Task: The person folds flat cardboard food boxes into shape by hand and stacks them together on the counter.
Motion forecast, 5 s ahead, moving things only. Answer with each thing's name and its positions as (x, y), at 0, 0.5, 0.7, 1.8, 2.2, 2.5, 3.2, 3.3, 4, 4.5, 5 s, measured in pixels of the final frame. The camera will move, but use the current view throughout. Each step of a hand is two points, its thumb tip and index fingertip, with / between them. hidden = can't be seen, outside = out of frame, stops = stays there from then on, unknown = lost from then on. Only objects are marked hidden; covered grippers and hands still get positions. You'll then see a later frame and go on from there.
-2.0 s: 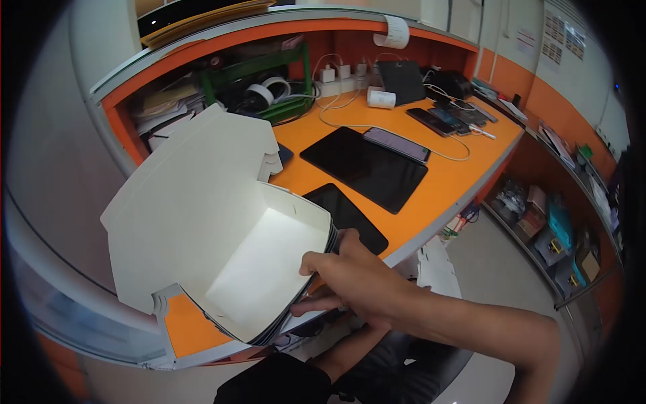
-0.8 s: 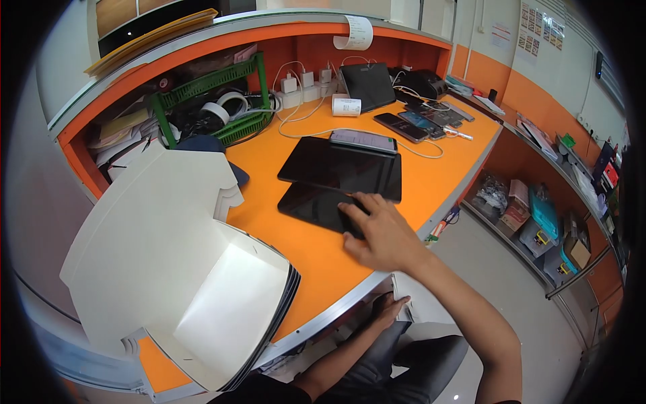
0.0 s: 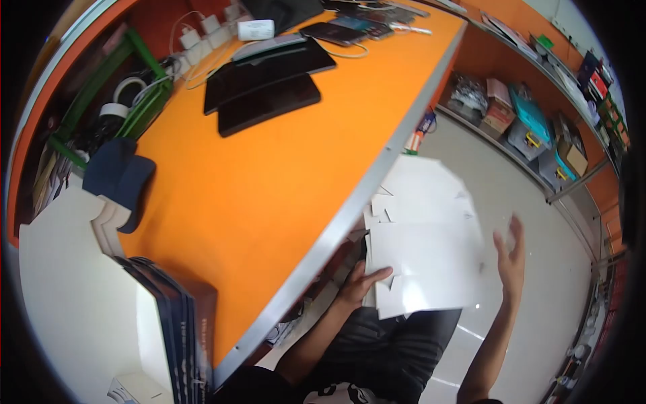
stack of flat white box blanks: (424, 237) (453, 310) (450, 306) (437, 290) (434, 285) (428, 351) (434, 298) (447, 291) (517, 299) (548, 317) (548, 317)
blue, orange and white food box: hidden (369, 202) (369, 202) (358, 192) (386, 181) (463, 248) (432, 297) (436, 295) (449, 295) (448, 278) (443, 269)
left hand: (390, 271)/(389, 259) (401, 351)/(401, 328) (361, 257)/(357, 251) (327, 202)/(319, 195) (345, 190)/(336, 179) (405, 305)/(401, 296) (383, 298)/(371, 282) (392, 296)/(380, 276) (410, 300)/(409, 286) (417, 302)/(414, 286) (461, 301)/(455, 296)
right hand: (494, 239)/(507, 220) (460, 359)/(471, 341) (465, 359)/(479, 340) (459, 338)/(471, 317) (458, 332)/(472, 309) (476, 337)/(478, 325) (461, 335)/(482, 319) (459, 334)/(483, 319) (471, 331)/(486, 319) (461, 331)/(480, 306) (447, 330)/(463, 304)

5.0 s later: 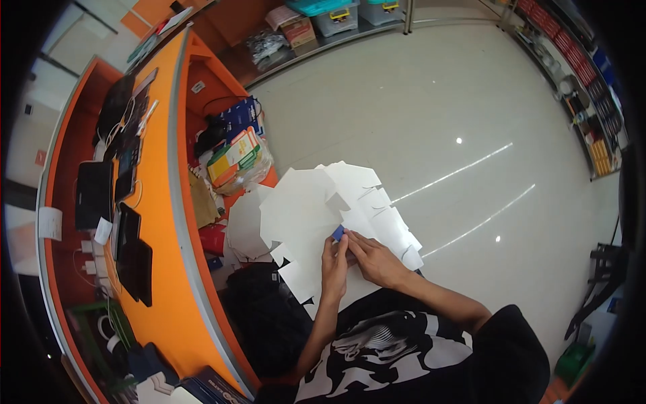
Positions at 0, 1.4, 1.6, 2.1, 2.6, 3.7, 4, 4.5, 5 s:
blue, orange and white food box: (308, 232) (299, 232) (290, 226) (272, 238) (275, 248) (285, 217) (286, 230) (290, 220) (292, 215)
left hand: (341, 239)/(342, 232) (335, 243)/(344, 243) (337, 247)/(344, 245) (321, 238)/(332, 243) (318, 253)/(330, 248) (294, 248)/(294, 238) (287, 249)/(300, 239) (303, 253)/(302, 239) (307, 254)/(305, 245)
right hand: (358, 262)/(347, 237) (361, 266)/(354, 244) (358, 268)/(350, 247) (334, 256)/(325, 236) (328, 258)/(328, 234) (322, 285)/(317, 267) (326, 287)/(318, 283) (328, 270)/(323, 259) (331, 265)/(329, 260)

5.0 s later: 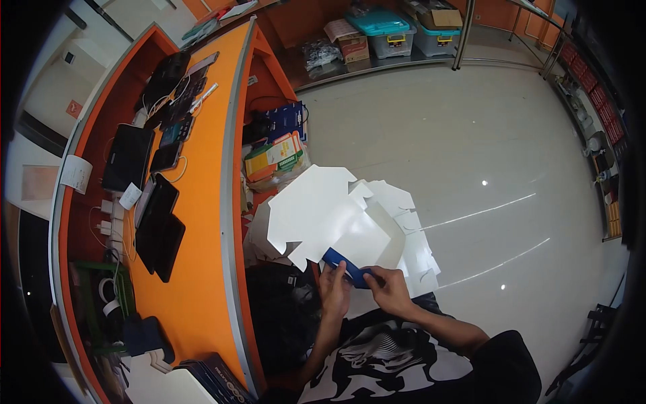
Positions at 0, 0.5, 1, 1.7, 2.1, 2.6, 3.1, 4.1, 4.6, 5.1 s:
blue, orange and white food box: (336, 224) (341, 220) (331, 223) (379, 237) (380, 240) (357, 255) (353, 243) (344, 249) (342, 257) (337, 248)
left hand: (341, 264)/(340, 255) (357, 275)/(348, 257) (375, 277)/(350, 258) (369, 279)/(337, 256) (367, 281)/(336, 257) (340, 276)/(311, 251) (325, 283)/(308, 274) (378, 263)/(380, 260) (377, 268)/(377, 254) (389, 267)/(381, 251)
right hand: (365, 278)/(363, 272) (361, 283)/(366, 282) (350, 274)/(358, 257) (365, 267)/(369, 261) (360, 276)/(368, 266) (380, 249)/(382, 241) (393, 228)/(395, 228) (380, 255)/(380, 250) (378, 264)/(380, 261) (377, 247)/(377, 252)

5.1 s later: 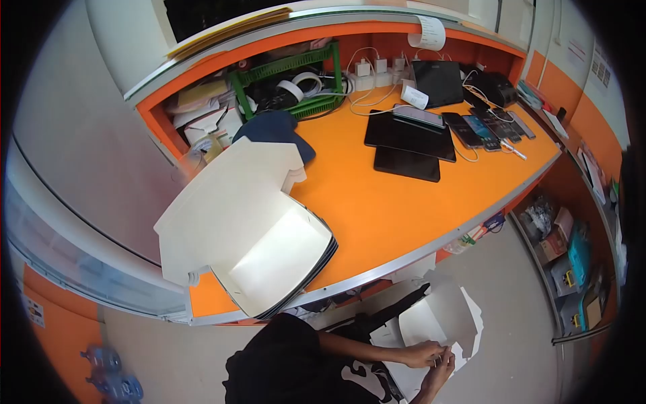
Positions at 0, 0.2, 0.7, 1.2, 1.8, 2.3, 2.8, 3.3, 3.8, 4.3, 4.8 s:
stack of folded food boxes: (252, 232) (252, 232) (252, 232) (280, 213) (311, 235) (312, 238) (316, 240) (318, 242) (323, 242) (334, 234) (334, 232)
blue, orange and white food box: (439, 318) (433, 317) (544, 250) (344, 174) (361, 179) (322, 197) (331, 193) (336, 195) (345, 191) (353, 192) (363, 190)
left hand: (433, 364)/(445, 353) (442, 359)/(460, 340) (303, 376)/(289, 354) (321, 289)/(304, 284) (335, 292)/(311, 272) (341, 296)/(315, 274) (348, 296)/(326, 276) (359, 295)/(336, 275) (362, 299)/(339, 277) (360, 290)/(332, 251) (364, 291)/(341, 259)
right hand: (451, 349)/(443, 350) (457, 339)/(451, 341) (553, 252)/(547, 238) (368, 176)/(365, 176) (397, 181)/(400, 170) (318, 200)/(346, 196) (306, 233)/(322, 236) (303, 229)/(326, 233) (309, 234)/(334, 230) (324, 226)/(341, 228) (323, 228)/(344, 228)

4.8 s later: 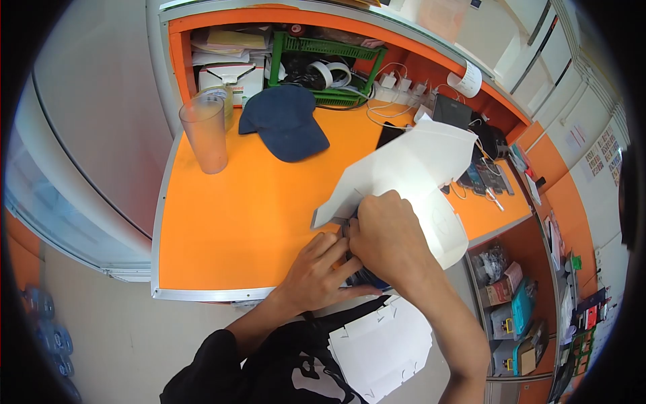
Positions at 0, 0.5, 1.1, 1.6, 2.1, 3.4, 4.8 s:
stack of folded food boxes: (345, 227) (342, 232) (334, 236) (331, 235) (331, 235) (371, 215) (372, 199)
blue, orange and white food box: (406, 197) (393, 204) (385, 199) (386, 199) (387, 198) (394, 193) (399, 187)
left hand: (376, 291)/(360, 256) (372, 288)/(363, 268) (368, 292)/(365, 278) (366, 291)/(364, 278) (366, 290)/(364, 277) (376, 290)/(367, 250) (386, 272)/(368, 265)
right hand: (356, 222)/(374, 227) (379, 280)/(391, 265) (380, 271)/(391, 268) (379, 272)/(391, 271) (376, 273)/(387, 268) (443, 177)/(444, 186) (429, 186)/(414, 194)

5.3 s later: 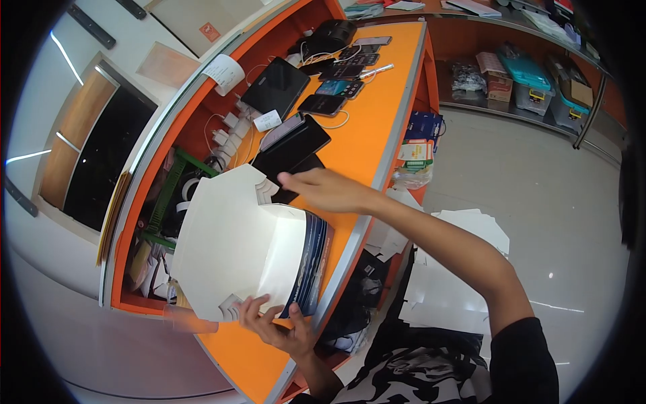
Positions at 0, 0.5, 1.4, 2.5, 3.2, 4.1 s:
stack of folded food boxes: (262, 252) (263, 253) (263, 253) (280, 255) (282, 255) (279, 263)
stack of flat white box blanks: (452, 283) (452, 283) (466, 268) (357, 357) stops
blue, orange and white food box: (242, 245) (254, 240) (254, 240) (248, 240) (249, 239) (243, 247)
left hand: (291, 303)/(282, 311) (429, 279)/(414, 256) (432, 287)/(425, 268) (323, 299)/(245, 282) (321, 301)/(246, 281) (281, 302)/(261, 281)
right hand: (287, 184)/(300, 197) (501, 293)/(517, 283) (503, 293)/(513, 285) (264, 293)/(261, 276) (279, 306)/(264, 281) (306, 305)/(281, 302)

